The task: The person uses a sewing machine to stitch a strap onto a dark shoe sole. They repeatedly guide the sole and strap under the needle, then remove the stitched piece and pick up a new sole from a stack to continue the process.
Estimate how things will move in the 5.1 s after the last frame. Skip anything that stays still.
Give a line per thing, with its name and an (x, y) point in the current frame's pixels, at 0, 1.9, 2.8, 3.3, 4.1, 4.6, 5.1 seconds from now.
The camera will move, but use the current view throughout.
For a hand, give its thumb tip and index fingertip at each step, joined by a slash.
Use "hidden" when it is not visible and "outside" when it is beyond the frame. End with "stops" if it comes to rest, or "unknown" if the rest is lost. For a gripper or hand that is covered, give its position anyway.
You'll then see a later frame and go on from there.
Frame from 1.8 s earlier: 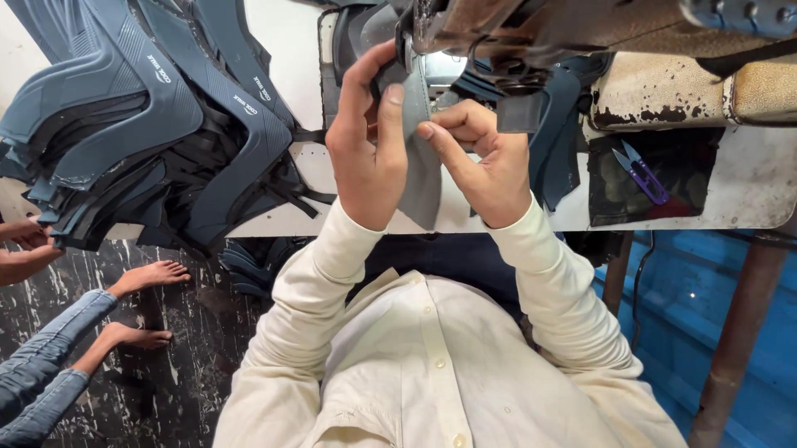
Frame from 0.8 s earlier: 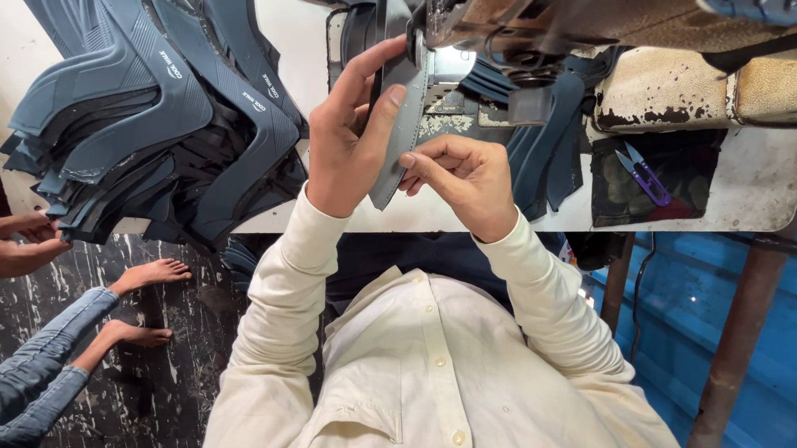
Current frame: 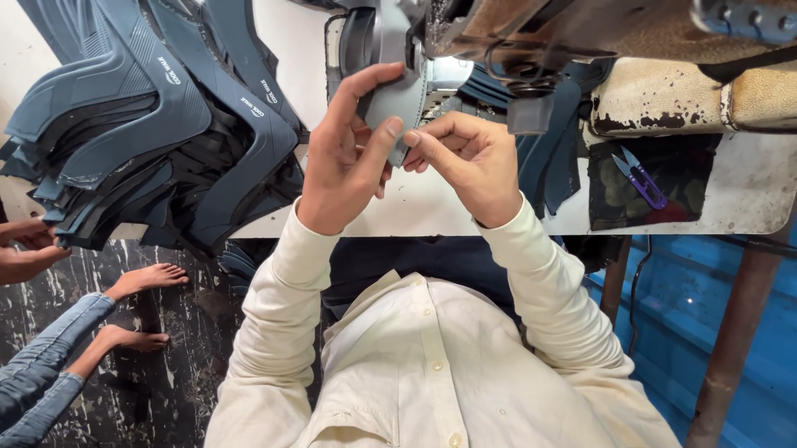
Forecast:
grey curved shoe piece: (396, 52) (348, 107) (348, 107) (348, 107) (365, 108) (72, 104) (365, 238)
left hand: (399, 127)/(396, 69) (395, 206)/(390, 175) (410, 256)/(392, 235) (384, 199)/(365, 155) (367, 129)/(342, 105) (120, 137)/(65, 118) (357, 311)/(353, 278)
right hand: (418, 139)/(412, 142) (766, 166)/(773, 162) (435, 261)/(438, 233) (407, 166)/(390, 156) (425, 171)/(400, 161) (402, 181)/(396, 167) (269, 94)/(245, 125)

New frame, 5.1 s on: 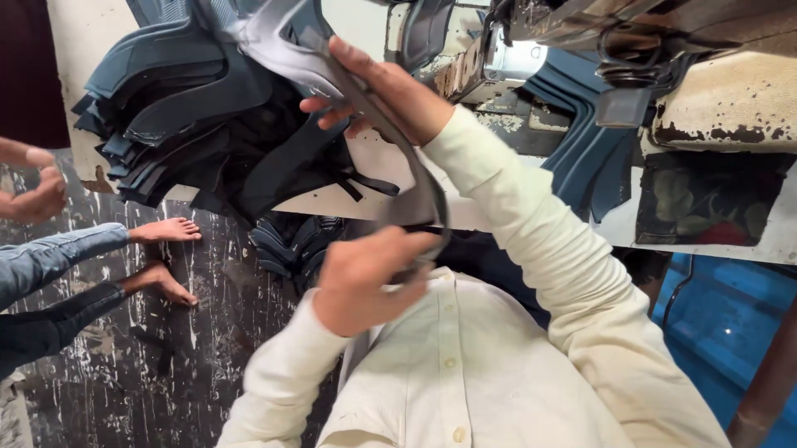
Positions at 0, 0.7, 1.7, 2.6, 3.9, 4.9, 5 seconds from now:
grey curved shoe piece: (417, 212) (436, 217) (477, 254) (470, 255) (133, 184) hidden hidden
purple thread snips: hidden (365, 201) (451, 185) (446, 184) hidden hidden hidden
blue curved shoe piece with black backing: (293, 52) (378, 92) (409, 118) (406, 112) (409, 123) (449, 48) (462, 8)
left hand: (413, 272)/(418, 235) (397, 215)/(394, 169) (481, 190)/(469, 161) (470, 182)/(461, 172) (347, 138)/(349, 136) (464, 50)/(463, 25) (481, 0)/outside
right hand: (355, 51)/(323, 82) (472, 158)/(456, 139) (493, 145)/(478, 127) (481, 143)/(468, 127) (494, 142)/(476, 138) (544, 81)/(561, 57) (537, 58)/(551, 57)

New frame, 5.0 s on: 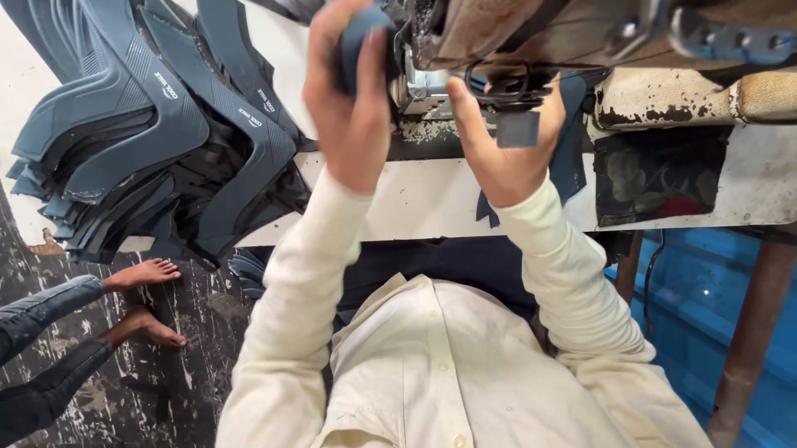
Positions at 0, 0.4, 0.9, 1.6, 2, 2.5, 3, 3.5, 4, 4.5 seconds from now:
blue curved shoe piece with black backing: (367, 44) (408, 65) (405, 78) (371, 59) (371, 59) (371, 59) (371, 59) (371, 59) hidden hidden
blue curved shoe piece with strap: (559, 95) (559, 95) (559, 95) (559, 95) (559, 95) (567, 86) (474, 227) (396, 220) (405, 203) (393, 184)
left hand: (382, 38)/(373, 15) (386, 62)/(391, 32) (384, 72)/(393, 49) (329, 82)/(361, 64) (479, 173)/(493, 164) (486, 229)/(486, 214) (428, 210)/(417, 161) (379, 181)/(348, 126) (382, 136)/(363, 89) (388, 200)/(354, 140)
right hand: (452, 85)/(464, 84) (465, 89)/(464, 98) (499, 134)/(509, 136) (492, 178)/(494, 161) (557, 194)/(549, 191) (540, 106)/(560, 63) (463, 238)/(503, 212) (440, 169)/(433, 137) (410, 126)/(406, 109) (415, 129)/(410, 113)

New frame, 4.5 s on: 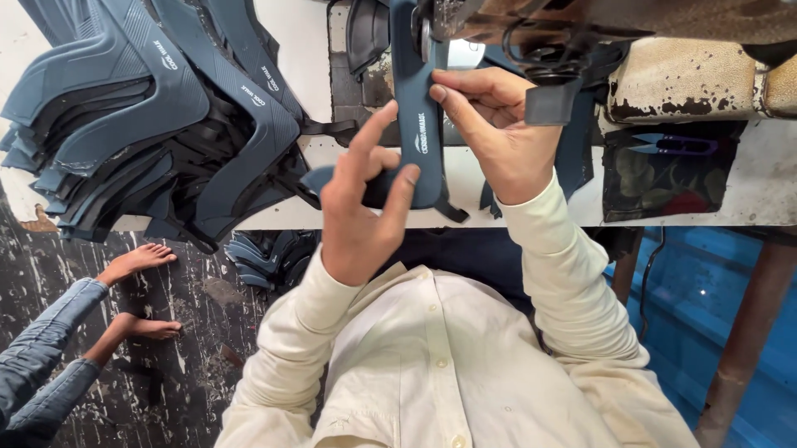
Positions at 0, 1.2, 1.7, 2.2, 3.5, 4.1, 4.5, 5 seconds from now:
blue curved shoe piece with strap: (421, 149) (410, 28) (403, 18) (413, 14) (400, 38) (387, 31) (405, 4) (405, 4)
blue curved shoe piece with strap: hidden hidden hidden hidden hidden (512, 93) (590, 133) (451, 207)
left hand: (410, 170)/(379, 99) (425, 53)/(428, 22) (410, 30)/(411, 12) (411, 50)/(415, 10) (407, 151)/(374, 86) (384, 107)/(358, 54) (426, 189)/(406, 169) (425, 162)/(409, 102)
right hand: (443, 94)/(439, 76) (535, 85)/(560, 67) (795, 184)/(777, 196) outside (433, 105)/(430, 83) (502, 104)/(518, 74) (551, 158)/(594, 133) (477, 132)/(494, 94)

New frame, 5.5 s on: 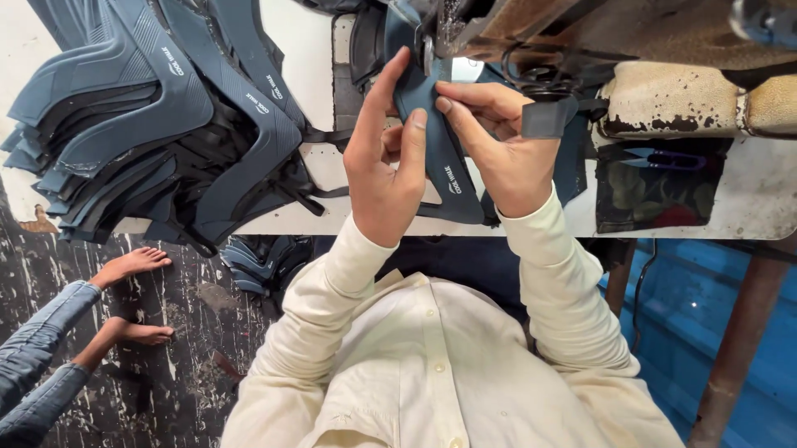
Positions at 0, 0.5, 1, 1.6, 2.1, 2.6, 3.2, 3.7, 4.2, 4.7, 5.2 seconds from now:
blue curved shoe piece with strap: (448, 174) (421, 141) (422, 55) (413, 22) (411, 20) (407, 32) (416, 85) (420, 59) (420, 52) (410, 29) hidden
blue curved shoe piece with strap: hidden hidden hidden hidden hidden hidden hidden hidden (567, 112) (587, 192) (445, 200)
left hand: (417, 117)/(396, 58) (408, 158)/(387, 89) (415, 73)/outside (433, 57)/(438, 25) (422, 47)/(427, 25) (414, 60)/(418, 25) (422, 98)/(416, 56) (435, 175)/(394, 107) (412, 129)/(385, 53) (420, 103)/(410, 35) (419, 150)/(392, 93)
right hand: (449, 108)/(445, 87) (449, 105)/(445, 83) (450, 99)/(448, 80) (588, 102)/(603, 92) (780, 190)/outside (779, 209)/outside (449, 106)/(453, 82) (453, 97)/(451, 75) (539, 119)/(565, 86) (580, 192)/(585, 204) (453, 131)/(462, 102)

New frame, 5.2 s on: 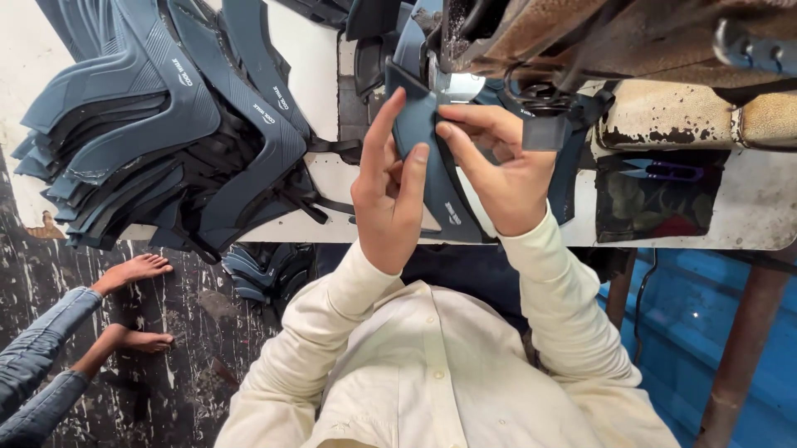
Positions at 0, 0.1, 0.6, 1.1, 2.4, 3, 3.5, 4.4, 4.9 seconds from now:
blue curved shoe piece with strap: (446, 199) (447, 185) (429, 158) (419, 107) (403, 21) (410, 54) (418, 59) (426, 47) (418, 14)
left hand: (421, 152)/(394, 96) (424, 132)/(398, 79) (423, 165)/(383, 93) (406, 124)/(395, 54) (414, 51)/(422, 35) (414, 78)/(422, 43) (423, 91)/(421, 78) (420, 154)/(391, 92) (388, 81)/(401, 37)
right hand: (454, 133)/(462, 105) (450, 120)/(448, 101) (450, 111)/(445, 90) (449, 110)/(444, 90) outside (795, 221)/outside (482, 131)/(483, 111) (449, 117)/(446, 94) (499, 117)/(501, 102)

